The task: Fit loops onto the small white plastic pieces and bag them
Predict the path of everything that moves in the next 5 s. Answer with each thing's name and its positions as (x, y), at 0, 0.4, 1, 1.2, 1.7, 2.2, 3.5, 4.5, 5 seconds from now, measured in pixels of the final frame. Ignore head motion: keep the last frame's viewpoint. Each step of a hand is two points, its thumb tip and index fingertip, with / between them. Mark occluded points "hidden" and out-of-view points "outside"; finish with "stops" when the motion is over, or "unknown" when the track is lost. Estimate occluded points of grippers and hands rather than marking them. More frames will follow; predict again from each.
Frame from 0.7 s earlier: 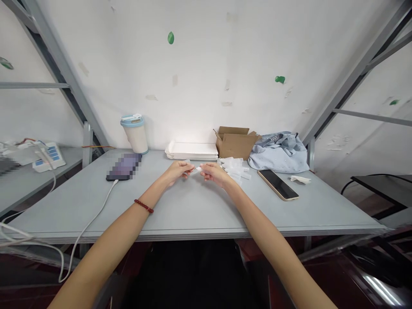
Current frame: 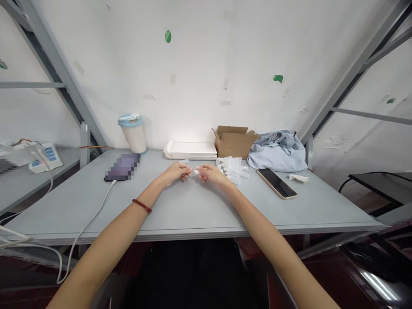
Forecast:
small white plastic piece: (195, 173) (188, 166) (183, 164) (183, 164) (184, 164) (183, 167) hidden hidden hidden
small white plastic piece: hidden hidden hidden hidden hidden hidden (213, 168) (207, 160) (206, 161)
left hand: (195, 171)/(191, 174) (182, 165)/(178, 168) (175, 165)/(173, 164) (176, 165)/(173, 164) (175, 164)/(173, 162) (176, 167)/(177, 163) (181, 169)/(183, 166) (195, 165)/(196, 168) (197, 166)/(196, 171)
right hand: (194, 168)/(199, 172) (212, 164)/(211, 163) (212, 169)/(213, 172) (212, 169)/(213, 173) (211, 171)/(213, 171) (212, 170)/(214, 172) (209, 170)/(208, 171) (213, 156)/(213, 160) (210, 158)/(209, 161)

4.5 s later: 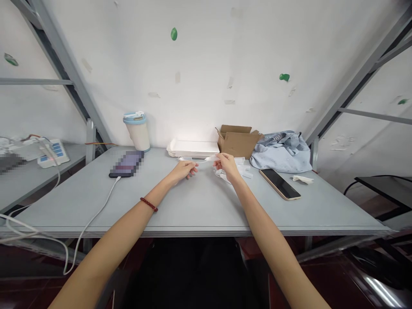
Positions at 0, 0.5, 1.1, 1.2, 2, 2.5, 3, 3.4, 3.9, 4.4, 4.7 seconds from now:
small white plastic piece: (210, 159) (209, 160) (205, 164) (205, 163) (201, 164) (200, 166) (198, 165) (199, 163) (198, 166) (199, 165) (201, 161)
left hand: (198, 164)/(199, 167) (200, 165)/(198, 169) (199, 166)/(199, 165) (199, 166)/(199, 165) (196, 164)/(194, 162) (196, 166)/(194, 163) (194, 164)/(193, 161) (193, 160)/(191, 162) (196, 165)/(193, 168) (197, 165)/(194, 167) (193, 159)/(193, 164)
right hand: (216, 155)/(216, 159) (213, 156)/(212, 160) (210, 158)/(210, 162) (210, 158)/(210, 162) (207, 159)/(204, 161) (206, 163)/(203, 165) (201, 166)/(198, 168) (202, 164)/(199, 167) (202, 166)/(200, 170) (202, 165)/(201, 170) (206, 162)/(203, 163)

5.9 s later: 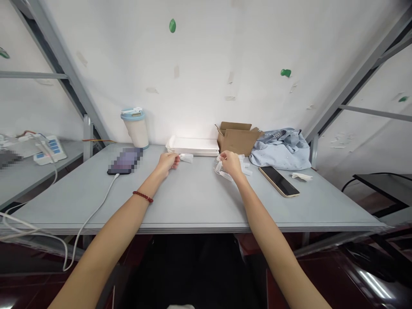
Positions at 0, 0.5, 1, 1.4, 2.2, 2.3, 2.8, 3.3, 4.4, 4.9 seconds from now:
small white plastic piece: hidden hidden hidden (212, 160) (205, 157) (205, 157) (204, 159) (202, 161) (198, 163) (197, 164)
left hand: (179, 156)/(179, 157) (178, 159)/(179, 155) (180, 161)/(183, 155) (181, 160)/(183, 160) (197, 163)/(196, 168) (197, 162)/(195, 167) (196, 161)/(195, 165) (196, 161)/(195, 165) (196, 162)/(193, 166) (195, 164)/(192, 168)
right hand: (222, 158)/(219, 157) (218, 162)/(218, 165) (212, 166)/(214, 169) (209, 163)/(208, 165) (211, 155)/(210, 155) (211, 154)/(211, 155) (209, 155)/(209, 157) (207, 156)/(206, 160) (203, 160)/(201, 165) (201, 161)/(201, 168)

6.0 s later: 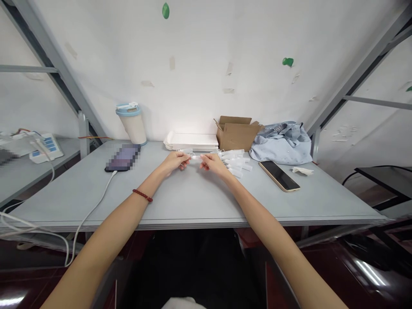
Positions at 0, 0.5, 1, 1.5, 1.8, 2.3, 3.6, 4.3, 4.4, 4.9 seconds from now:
small white plastic piece: (196, 158) (195, 159) (195, 158) (191, 156) (187, 160) (187, 158) hidden hidden hidden hidden
small white plastic piece: hidden hidden hidden hidden hidden (218, 171) (200, 162) (201, 158) stops
left hand: (194, 155)/(190, 160) (193, 156)/(189, 161) (194, 155)/(190, 159) (184, 153)/(182, 156) (180, 156)/(178, 158) (178, 157)/(177, 158) (197, 158)/(192, 162) (199, 159)/(196, 163) stops
right hand: (199, 155)/(201, 163) (199, 160)/(195, 158) (200, 157)/(198, 158) (216, 155)/(214, 157) (218, 161)/(218, 162) (220, 176)/(221, 171) (203, 164)/(206, 169) (202, 158)/(208, 166) stops

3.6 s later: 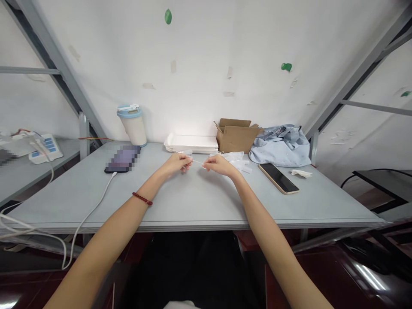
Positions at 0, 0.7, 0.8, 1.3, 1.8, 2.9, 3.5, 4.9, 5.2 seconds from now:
small white plastic piece: (200, 164) (201, 160) (200, 160) (200, 160) (199, 161) (198, 161) (198, 165) (188, 156) (184, 162)
left hand: (197, 160)/(192, 164) (199, 161)/(196, 165) (199, 161)/(196, 165) (199, 161)/(197, 165) (200, 164)/(195, 167) (198, 161)/(195, 166) (199, 164)/(194, 168) (183, 153)/(179, 156) (180, 160)/(175, 162)
right hand: (203, 166)/(206, 170) (202, 160)/(208, 168) (202, 160)/(208, 168) (202, 160)/(208, 168) (200, 163)/(206, 170) (199, 160)/(206, 168) (197, 163)/(204, 169) (211, 155)/(210, 158) (214, 162)/(211, 158)

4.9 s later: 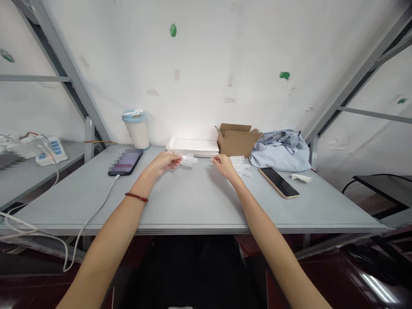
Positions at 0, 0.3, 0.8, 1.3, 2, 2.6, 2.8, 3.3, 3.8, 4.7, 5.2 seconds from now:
small white plastic piece: (189, 160) (186, 166) (187, 168) (187, 168) hidden hidden hidden hidden hidden hidden hidden
small white plastic piece: hidden hidden hidden (213, 160) (203, 166) (204, 166) (205, 165) (202, 164) stops
left hand: (185, 156)/(181, 160) (181, 163)/(176, 166) (184, 163)/(178, 168) (185, 168)/(186, 166) (198, 168)/(197, 170) (198, 169)/(195, 171) (198, 170)/(193, 173) (199, 165)/(197, 168) stops
right hand: (212, 159)/(211, 162) (214, 166)/(212, 162) (215, 168)/(211, 166) (216, 165)/(212, 164) (204, 166)/(207, 165) (204, 163)/(207, 160) (206, 162)/(207, 158) (204, 164)/(205, 162) (204, 164)/(205, 162) (204, 165)/(204, 163) (202, 166)/(202, 162)

